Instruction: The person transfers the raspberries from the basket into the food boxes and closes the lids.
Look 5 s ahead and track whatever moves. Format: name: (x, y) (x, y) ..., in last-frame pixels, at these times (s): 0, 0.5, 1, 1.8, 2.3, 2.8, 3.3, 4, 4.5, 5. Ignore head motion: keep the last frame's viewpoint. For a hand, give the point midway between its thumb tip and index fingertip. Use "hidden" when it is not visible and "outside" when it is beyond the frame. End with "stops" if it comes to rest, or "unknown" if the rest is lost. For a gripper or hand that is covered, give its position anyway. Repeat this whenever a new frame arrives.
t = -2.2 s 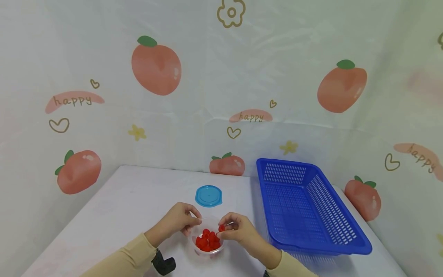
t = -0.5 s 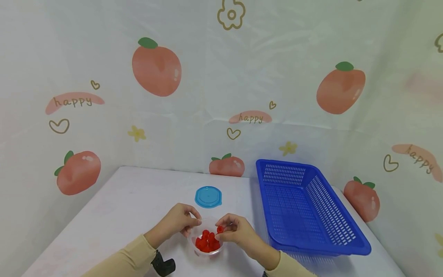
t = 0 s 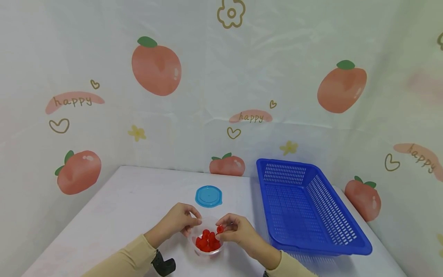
right hand: (214, 233) (214, 233) (214, 232) (216, 220) (220, 179) (224, 172) (222, 184) (220, 188) stops

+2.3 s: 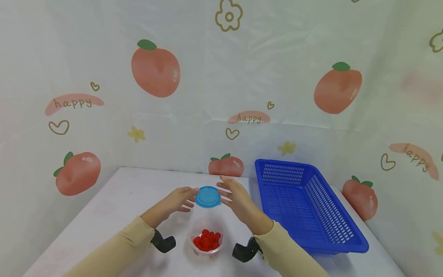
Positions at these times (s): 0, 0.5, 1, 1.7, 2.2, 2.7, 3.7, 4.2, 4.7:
round blue lid: (208, 197) (208, 197) (208, 197) (208, 197) (208, 196) (208, 191) (216, 185) (217, 189) (214, 193)
left hand: (196, 194) (196, 179) (193, 181) (195, 185) (194, 189) (193, 188) (199, 185) (200, 192) (197, 190)
right hand: (219, 179) (222, 173) (221, 185) (219, 188) (217, 190) (216, 190) (229, 182) (229, 189) (226, 191)

